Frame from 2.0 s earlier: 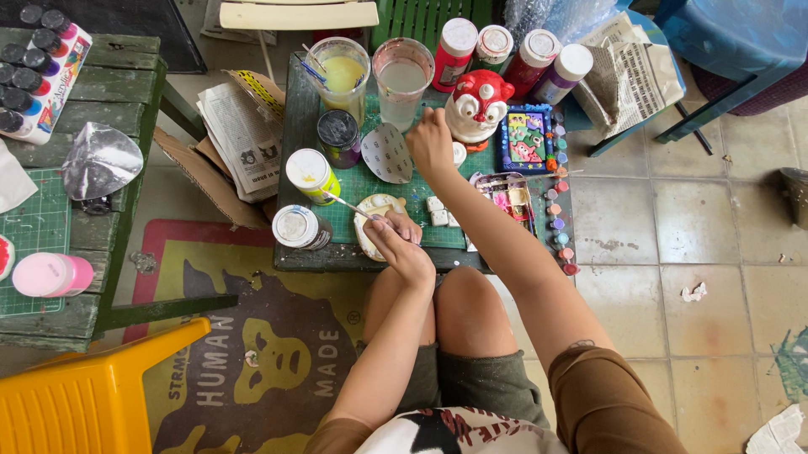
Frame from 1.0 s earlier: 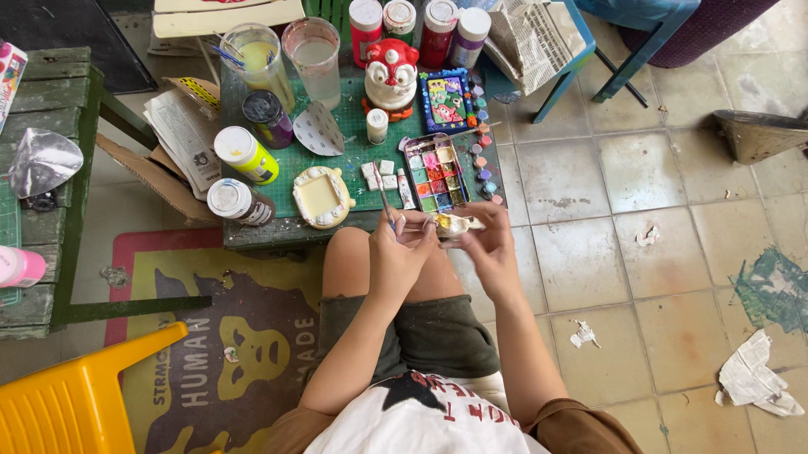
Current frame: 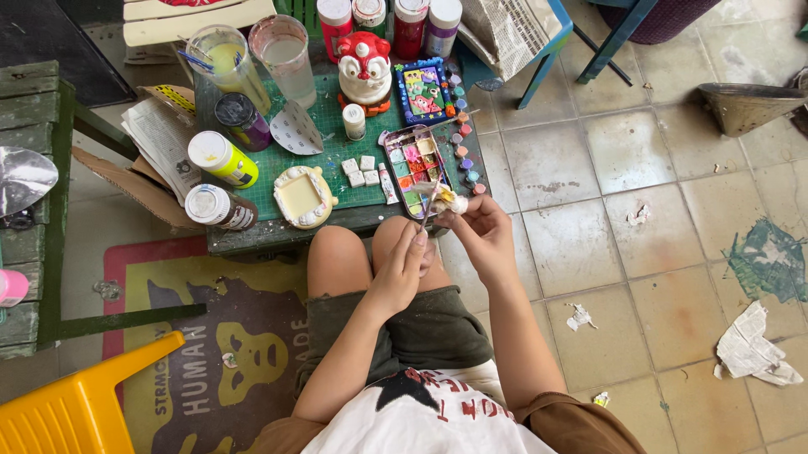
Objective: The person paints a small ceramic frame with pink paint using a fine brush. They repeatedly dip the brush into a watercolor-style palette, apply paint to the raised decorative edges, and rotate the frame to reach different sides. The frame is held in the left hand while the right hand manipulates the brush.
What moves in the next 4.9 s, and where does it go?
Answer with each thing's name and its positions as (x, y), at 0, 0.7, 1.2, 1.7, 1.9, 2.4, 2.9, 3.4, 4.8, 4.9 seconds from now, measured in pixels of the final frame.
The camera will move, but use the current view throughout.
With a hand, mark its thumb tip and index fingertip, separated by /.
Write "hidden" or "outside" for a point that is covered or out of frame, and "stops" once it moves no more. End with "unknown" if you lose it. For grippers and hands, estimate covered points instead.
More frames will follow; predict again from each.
fine blue-handled paintbrush: (423, 227) (424, 225) (438, 244) (356, 227) (338, 225) (347, 233) (347, 232) (396, 235) (464, 221) (470, 222)
crumpled paint-stained tissue: (449, 202) (435, 193) (517, 149) (485, 161) (408, 140) (311, 100) stops
left hand: (421, 236)/(431, 241) (434, 235)/(427, 220) (440, 261)/(437, 258) (361, 234)/(371, 246) (340, 223)/(347, 238) (345, 230)/(357, 242) (348, 233)/(360, 245) (398, 244)/(417, 252) (316, 205)/(302, 210) (314, 205)/(300, 209)
right hand: (454, 215)/(456, 214) (438, 203)/(439, 185) (518, 165)/(516, 148) (489, 174)/(488, 157) (410, 154)/(416, 141) (446, 95)/(381, 95) (464, 157)/(408, 166) (392, 234)/(385, 219) (455, 222)/(457, 215) (460, 221)/(460, 214)

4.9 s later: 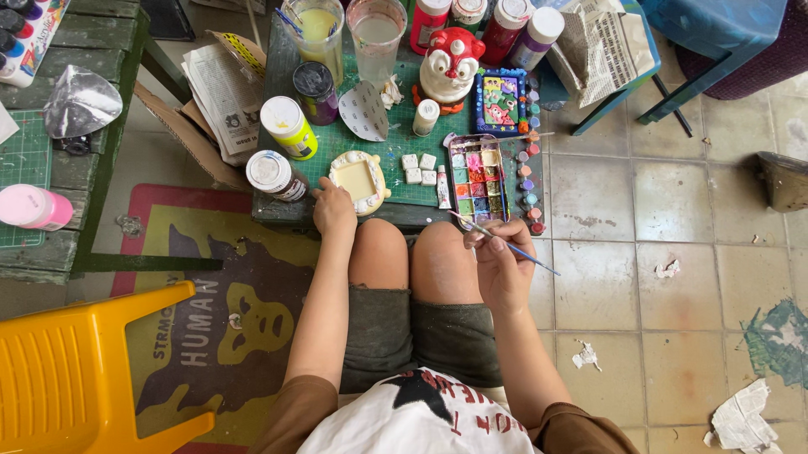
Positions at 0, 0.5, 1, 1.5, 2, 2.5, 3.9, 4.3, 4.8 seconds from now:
cream ceramic picture frame with white trim: (357, 182) (367, 178) (404, 198) (415, 214) (404, 213) (401, 215) (413, 319) (403, 347) hidden
fine blue-handled paintbrush: (504, 243) (516, 244) (530, 239) (549, 235) (517, 191) (501, 184) (606, 346) (583, 368) (567, 282)
left hand: (341, 186)/(326, 187) (353, 179)/(340, 177) (377, 216)/(366, 185) (386, 230)/(377, 201) (384, 242)/(372, 214) (385, 249)/(373, 220) (398, 287)/(381, 236) (388, 298)/(375, 245) (394, 251)/(366, 205)
right hand: (494, 240)/(496, 234) (492, 233)/(494, 227) (530, 230)/(528, 234) (544, 221)/(539, 220) (500, 187)/(503, 189) (490, 182)/(494, 181) (588, 339)/(594, 324) (559, 360)/(568, 344) (563, 282)/(564, 277)

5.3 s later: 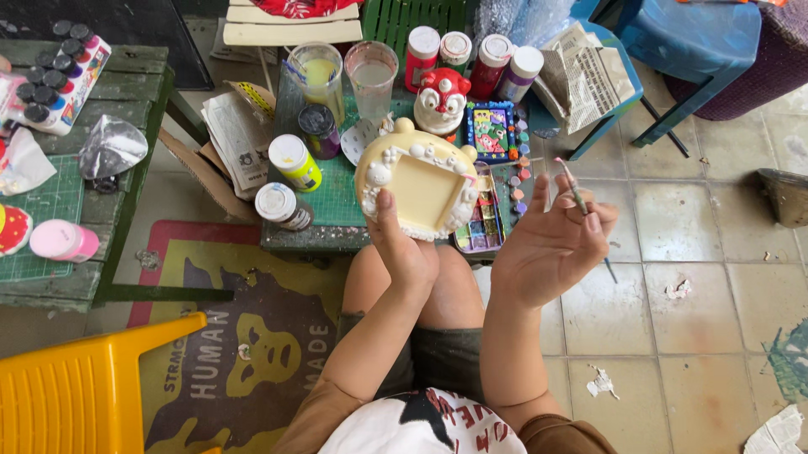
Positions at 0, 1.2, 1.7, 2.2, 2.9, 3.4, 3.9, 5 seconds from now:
cream ceramic picture frame with white trim: (418, 184) (378, 196) (392, 223) (392, 232) (393, 229) (396, 228) (396, 229) (407, 216)
fine blue-handled paintbrush: (586, 217) (570, 277) (555, 277) (557, 280) (553, 281) (556, 280) (554, 281) (518, 225)
left hand: (383, 198)/(377, 172) (402, 224)/(382, 181) (403, 255)/(386, 210) (392, 261)/(371, 216) (392, 260)/(375, 212) (395, 260)/(378, 212) (395, 260)/(377, 213) (448, 272)/(416, 207)
right hand: (595, 218)/(584, 214) (555, 265)/(566, 261) (541, 266)/(553, 263) (537, 270)/(549, 265) (524, 270)/(538, 265) (529, 268)/(542, 264) (528, 269)/(542, 265) (527, 234)/(516, 224)

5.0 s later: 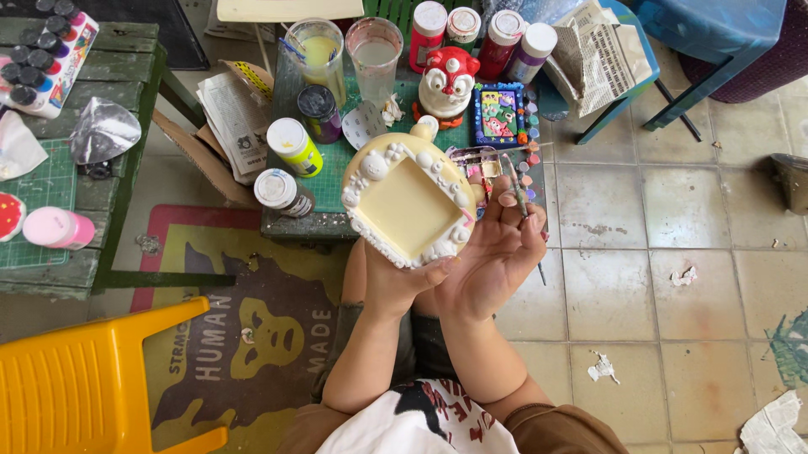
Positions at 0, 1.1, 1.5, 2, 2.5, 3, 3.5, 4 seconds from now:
cream ceramic picture frame with white trim: (409, 202) (393, 241) (396, 244) (395, 245) (391, 245) (395, 245) (396, 245) (404, 226)
fine blue-handled paintbrush: (524, 212) (551, 353) (548, 351) (547, 355) (548, 352) (554, 354) (553, 350) (581, 318)
left hand: (451, 260)/(418, 193) (441, 301)/(412, 252) (441, 302)/(415, 253) (443, 305)/(416, 255) (440, 304)/(409, 253) (442, 305)/(410, 253) (443, 303)/(412, 253) (429, 284)/(390, 213)
right hand: (533, 221)/(522, 212) (521, 330)/(539, 328) (514, 324)/(533, 325) (515, 329)/(533, 329) (516, 326)/(534, 327) (523, 328)/(540, 329) (522, 324)/(540, 324) (558, 302)/(574, 299)

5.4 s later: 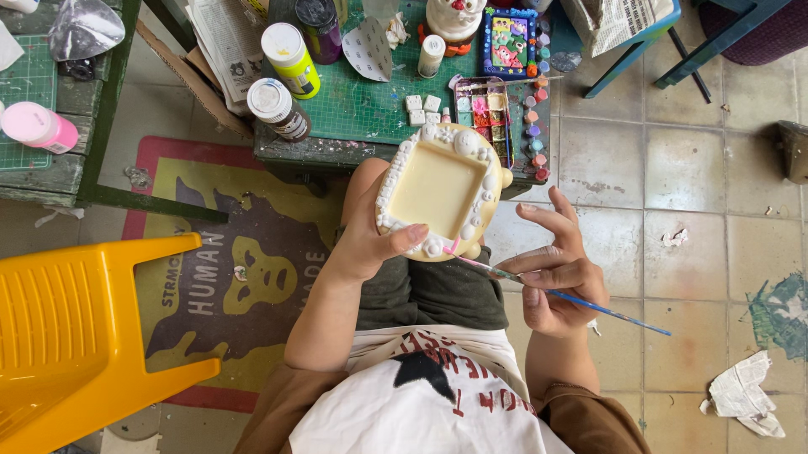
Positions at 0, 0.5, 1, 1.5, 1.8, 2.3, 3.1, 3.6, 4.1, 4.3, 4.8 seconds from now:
cream ceramic picture frame with white trim: (438, 192) (437, 193) (435, 193) (434, 193) (436, 193) (435, 192) (431, 189) (435, 181) (433, 180) stops
fine blue-handled paintbrush: (558, 294) (558, 295) (557, 294) (557, 292) (557, 291) (555, 297) (553, 295) (557, 303) (543, 300) (543, 298) (563, 296)

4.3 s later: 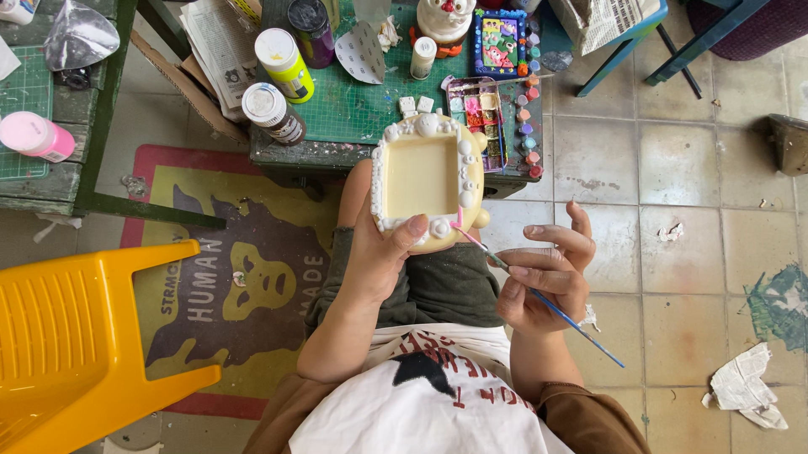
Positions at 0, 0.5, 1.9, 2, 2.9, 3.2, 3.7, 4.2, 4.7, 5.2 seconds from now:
cream ceramic picture frame with white trim: (427, 180) (423, 180) (422, 180) (423, 180) (420, 181) (418, 173) (398, 167) (425, 212) (412, 220) (408, 225)
fine blue-handled paintbrush: (538, 296) (558, 294) (539, 299) (542, 298) (551, 295) (583, 282) (495, 196) (513, 209) (553, 213) (549, 284)
left hand: (420, 220)/(411, 172) (421, 220)/(408, 171) (422, 220)/(406, 172) (422, 220)/(407, 172) (419, 220)/(404, 171) (421, 232)/(429, 180) (416, 217)/(406, 170) (394, 241)/(400, 186) (417, 232)/(394, 209) (419, 236)/(391, 212)
right hand: (511, 269)/(524, 269) (530, 271)/(542, 267) (507, 268)/(522, 270) (508, 267)/(523, 269) (523, 270)/(537, 267) (571, 272)/(578, 266) (464, 214)/(486, 213) (466, 215)/(505, 213) (562, 208)/(543, 199) (533, 267)/(535, 257)

